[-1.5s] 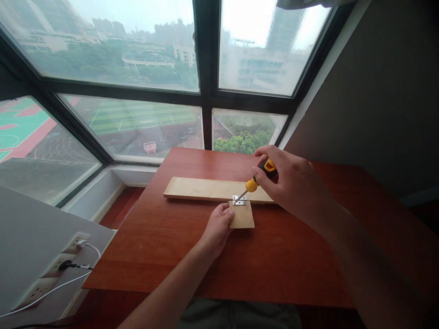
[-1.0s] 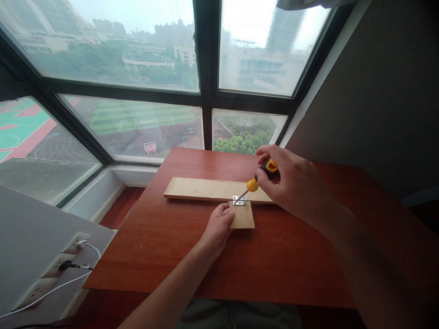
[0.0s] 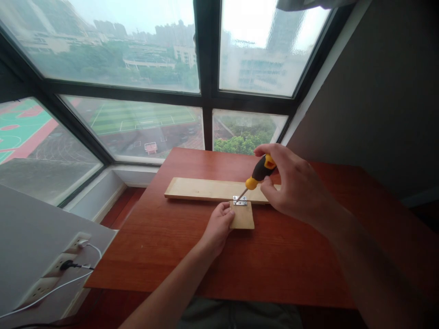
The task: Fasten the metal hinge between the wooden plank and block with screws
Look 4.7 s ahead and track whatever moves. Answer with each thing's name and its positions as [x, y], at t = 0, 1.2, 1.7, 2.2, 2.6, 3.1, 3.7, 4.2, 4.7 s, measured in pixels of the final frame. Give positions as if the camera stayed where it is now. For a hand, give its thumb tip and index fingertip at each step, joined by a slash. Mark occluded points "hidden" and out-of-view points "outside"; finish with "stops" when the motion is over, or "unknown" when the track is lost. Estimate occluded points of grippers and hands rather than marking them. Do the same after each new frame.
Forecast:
yellow and black screwdriver: [255, 179] [262, 181] [265, 182] [266, 183] [268, 181] stops
right hand: [264, 176]/[254, 154] [268, 173]/[264, 154] [275, 177]/[268, 158] [270, 168]/[273, 162] [277, 172]/[275, 159] [283, 180]/[276, 163] [283, 177]/[278, 164] [283, 175]/[280, 161] [282, 171]/[282, 162]

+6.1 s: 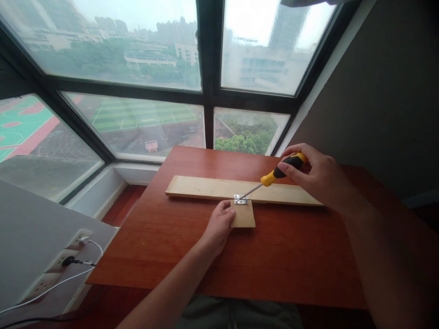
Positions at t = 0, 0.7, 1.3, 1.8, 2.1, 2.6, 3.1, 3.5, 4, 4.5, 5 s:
yellow and black screwdriver: [272, 176] [287, 176] [261, 188] [247, 195] [273, 201] [283, 217] [289, 210] [297, 195] [278, 184] [273, 185] [267, 188]
long metal screw: [239, 200] [238, 200] [239, 199] [238, 195] [260, 203] [269, 213] stops
right hand: [280, 166]/[284, 159] [304, 161]/[300, 151] [238, 197]/[244, 202] [243, 197]/[241, 199] [264, 203]/[264, 205] [275, 217]/[275, 218] [283, 207]/[272, 200] [293, 169]/[290, 155] [284, 163]/[285, 167] [276, 167]/[278, 169] [267, 182]/[269, 168]

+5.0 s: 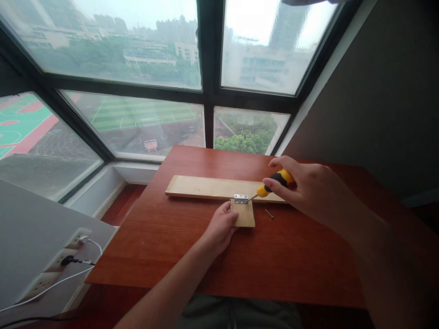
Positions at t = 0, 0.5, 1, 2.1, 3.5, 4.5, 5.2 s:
right hand: [267, 181]/[270, 168] [272, 183]/[267, 173] [281, 177]/[274, 171] [275, 177]/[285, 179] [279, 182]/[276, 170] [276, 176]/[289, 178] [275, 173]/[298, 179]

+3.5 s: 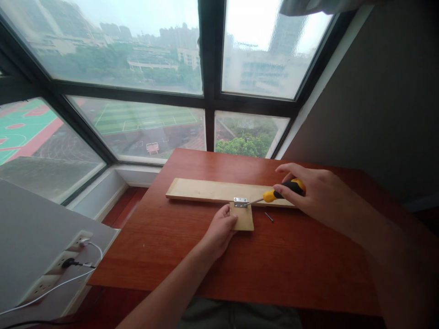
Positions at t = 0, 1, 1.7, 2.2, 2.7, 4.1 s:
right hand: [278, 186]/[276, 173] [275, 180]/[288, 181] [274, 176]/[297, 182] [279, 187]/[277, 168] [281, 186]/[271, 166] [284, 190]/[271, 171]

